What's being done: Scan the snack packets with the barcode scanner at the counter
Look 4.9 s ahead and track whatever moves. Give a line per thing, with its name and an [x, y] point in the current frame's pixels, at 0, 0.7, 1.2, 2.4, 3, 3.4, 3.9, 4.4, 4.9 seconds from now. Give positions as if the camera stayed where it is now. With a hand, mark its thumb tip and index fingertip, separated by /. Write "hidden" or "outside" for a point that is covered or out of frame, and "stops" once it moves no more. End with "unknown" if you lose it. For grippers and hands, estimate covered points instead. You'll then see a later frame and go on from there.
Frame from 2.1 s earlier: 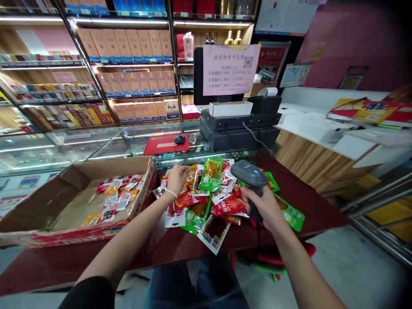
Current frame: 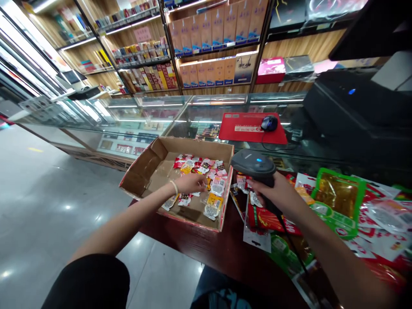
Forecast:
black barcode scanner: [255, 168] [270, 167] [253, 181] [374, 183] [287, 172] [257, 173] [250, 173] [267, 173] [286, 169]
yellow and white snack packet: hidden [205, 166] [204, 163] [256, 200] stops
pink and white snack packet: hidden hidden hidden hidden hidden hidden [194, 177] [195, 156] [215, 153]
left hand: [206, 190]/[206, 187] [208, 170]/[204, 172] [206, 167]/[203, 162] [266, 182]/[268, 182] [184, 157]/[181, 155] [187, 178]/[185, 176] [191, 185]/[191, 180] [190, 157]/[188, 152] [211, 157]/[207, 147]
right hand: [246, 180]/[252, 181] [261, 181]/[268, 185] [247, 196]/[249, 192] [357, 200]/[360, 205] [276, 190]/[285, 196] [247, 187]/[259, 195] [241, 187]/[250, 193] [257, 189]/[264, 193] [276, 184]/[284, 187]

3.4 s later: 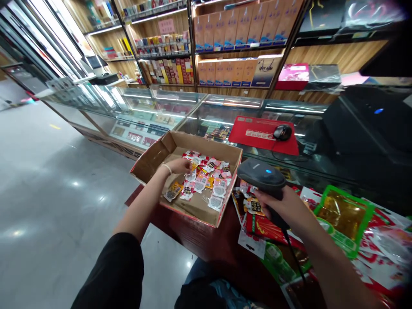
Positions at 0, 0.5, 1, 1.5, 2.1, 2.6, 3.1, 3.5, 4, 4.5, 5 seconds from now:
black barcode scanner: [263, 179] [256, 179] [273, 181] [293, 180] [279, 162] [283, 167] [310, 169] [268, 168] [214, 168] [217, 167] [239, 167]
pink and white snack packet: hidden [198, 174] [203, 154] [221, 153] [235, 155] [236, 159] [260, 202] stops
yellow and white snack packet: [173, 191] [173, 191] [173, 191] [173, 191] [173, 191] [173, 191] [173, 191] [173, 191] [173, 192] [182, 185] [196, 165]
left hand: [191, 174]/[190, 172] [195, 182]/[195, 177] [199, 154]/[197, 149] [219, 158]/[217, 148] [243, 159]/[236, 150] [242, 159]/[237, 154] [247, 167]/[246, 159] [198, 171]/[198, 169] [175, 186]/[177, 181] [181, 187]/[183, 183] [195, 173]/[195, 161]
right hand: [251, 191]/[262, 201] [245, 190]/[253, 197] [261, 195]/[267, 200] [281, 193]/[288, 197] [273, 173]/[278, 165] [279, 179]/[283, 175] [304, 185]/[303, 181] [264, 182]/[267, 179] [213, 181]/[218, 178] [216, 182]/[222, 176] [236, 182]/[242, 180]

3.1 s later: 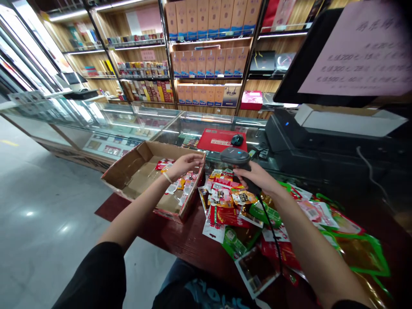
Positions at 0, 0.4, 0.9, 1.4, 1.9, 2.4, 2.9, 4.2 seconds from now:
black barcode scanner: [237, 160] [213, 162] [177, 166] [180, 165] [194, 164] [218, 166] [247, 169] [205, 161]
yellow and white snack packet: [147, 195] [147, 195] [147, 195] [156, 188] [165, 166] [189, 170] [213, 179] hidden
left hand: [202, 164]/[204, 159] [169, 173]/[169, 171] [149, 190]/[151, 185] [155, 191]/[157, 187] [163, 173]/[164, 163] [190, 177]/[188, 168] [213, 180]/[211, 176] [166, 166]/[165, 164]
right hand: [233, 170]/[237, 169] [211, 172]/[215, 171] [175, 176]/[181, 174] [178, 177]/[185, 173] [192, 174]/[198, 174] [217, 180]/[218, 174] [247, 182]/[249, 177] [205, 174]/[206, 167]

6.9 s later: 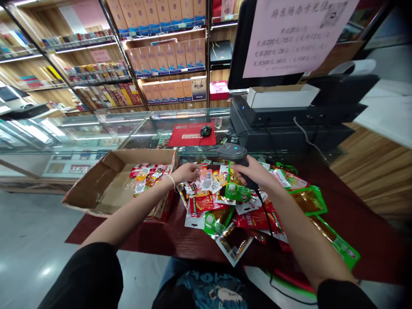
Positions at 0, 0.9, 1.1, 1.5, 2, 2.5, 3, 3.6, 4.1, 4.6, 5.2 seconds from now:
black barcode scanner: [233, 154] [214, 151] [187, 148] [149, 154] [148, 153] [156, 154] [177, 159] [208, 155] [225, 157] [201, 157] [160, 162]
yellow and white snack packet: hidden hidden hidden hidden [146, 172] [134, 159] [159, 159] [184, 168] [200, 207] stops
left hand: [203, 176]/[201, 175] [155, 162]/[155, 160] [141, 167]/[140, 166] [127, 171]/[126, 169] [144, 179]/[142, 176] [136, 164]/[135, 161] [153, 167]/[154, 166] [177, 172]/[177, 173] [192, 175]/[197, 170] [157, 168]/[156, 167] [134, 185]/[136, 179]
right hand: [230, 167]/[237, 164] [211, 163]/[219, 161] [186, 160]/[193, 159] [148, 165]/[154, 162] [147, 163]/[152, 160] [153, 165]/[160, 162] [174, 172]/[180, 165] [204, 167]/[211, 165] [220, 169]/[228, 167] [198, 169]/[205, 167] [156, 174]/[166, 171]

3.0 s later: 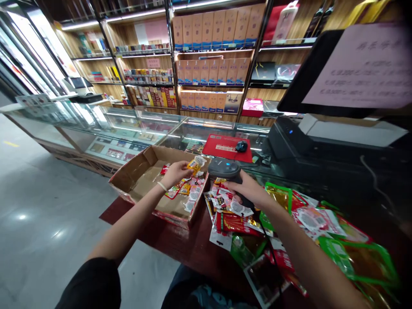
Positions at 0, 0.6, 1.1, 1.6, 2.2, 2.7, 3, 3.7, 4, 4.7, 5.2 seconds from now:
black barcode scanner: [226, 171] [261, 175] [280, 181] [249, 174] [205, 169] [206, 170] [211, 173] [248, 178] [263, 183] [255, 181] [218, 176]
yellow and white snack packet: [197, 164] [221, 179] [228, 224] stops
pink and white snack packet: hidden hidden hidden hidden [169, 185] [169, 185] [170, 179] [209, 171] [221, 174] [239, 206] [239, 206]
left hand: [194, 171]/[193, 170] [217, 182]/[215, 182] [229, 189]/[233, 184] [197, 172]/[194, 171] [166, 182]/[168, 177] [165, 191]/[171, 178] [167, 181]/[168, 177] [207, 168]/[204, 170] [221, 172]/[216, 174] [197, 172]/[196, 170] [176, 189]/[173, 182]
right hand: [223, 184]/[227, 177] [255, 187]/[262, 186] [273, 194]/[280, 194] [245, 186]/[251, 186] [201, 180]/[209, 179] [203, 182]/[210, 180] [209, 184]/[216, 183] [243, 189]/[250, 189] [257, 197]/[266, 203] [248, 193]/[256, 197] [214, 188]/[221, 186]

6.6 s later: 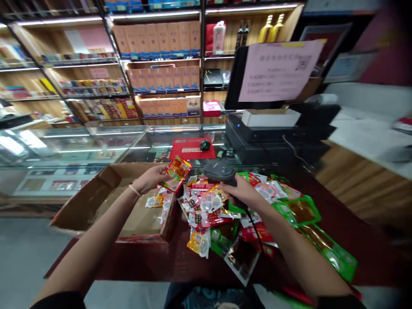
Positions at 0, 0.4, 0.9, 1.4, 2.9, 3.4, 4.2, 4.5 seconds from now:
black barcode scanner: [221, 173] [288, 173] [272, 172] [198, 168] [180, 168] [190, 169] [310, 174] [303, 175]
red and orange snack packet: [177, 173] [239, 180] [241, 186] [241, 186] [241, 186] [241, 186] hidden hidden
pink and white snack packet: hidden hidden hidden hidden [147, 167] [150, 165] [268, 190] [265, 190]
left hand: [176, 178]/[178, 174] [233, 177]/[234, 176] [227, 174]/[228, 174] [150, 168]/[151, 167] [144, 170]/[144, 168] [148, 169]/[147, 168] [257, 182]/[261, 184] [250, 189]/[261, 187]
right hand: [218, 186]/[224, 184] [279, 183]/[288, 187] [265, 183]/[274, 186] [195, 179]/[201, 177] [176, 178]/[182, 173] [187, 178]/[192, 174] [300, 184]/[307, 187] [295, 185]/[302, 189]

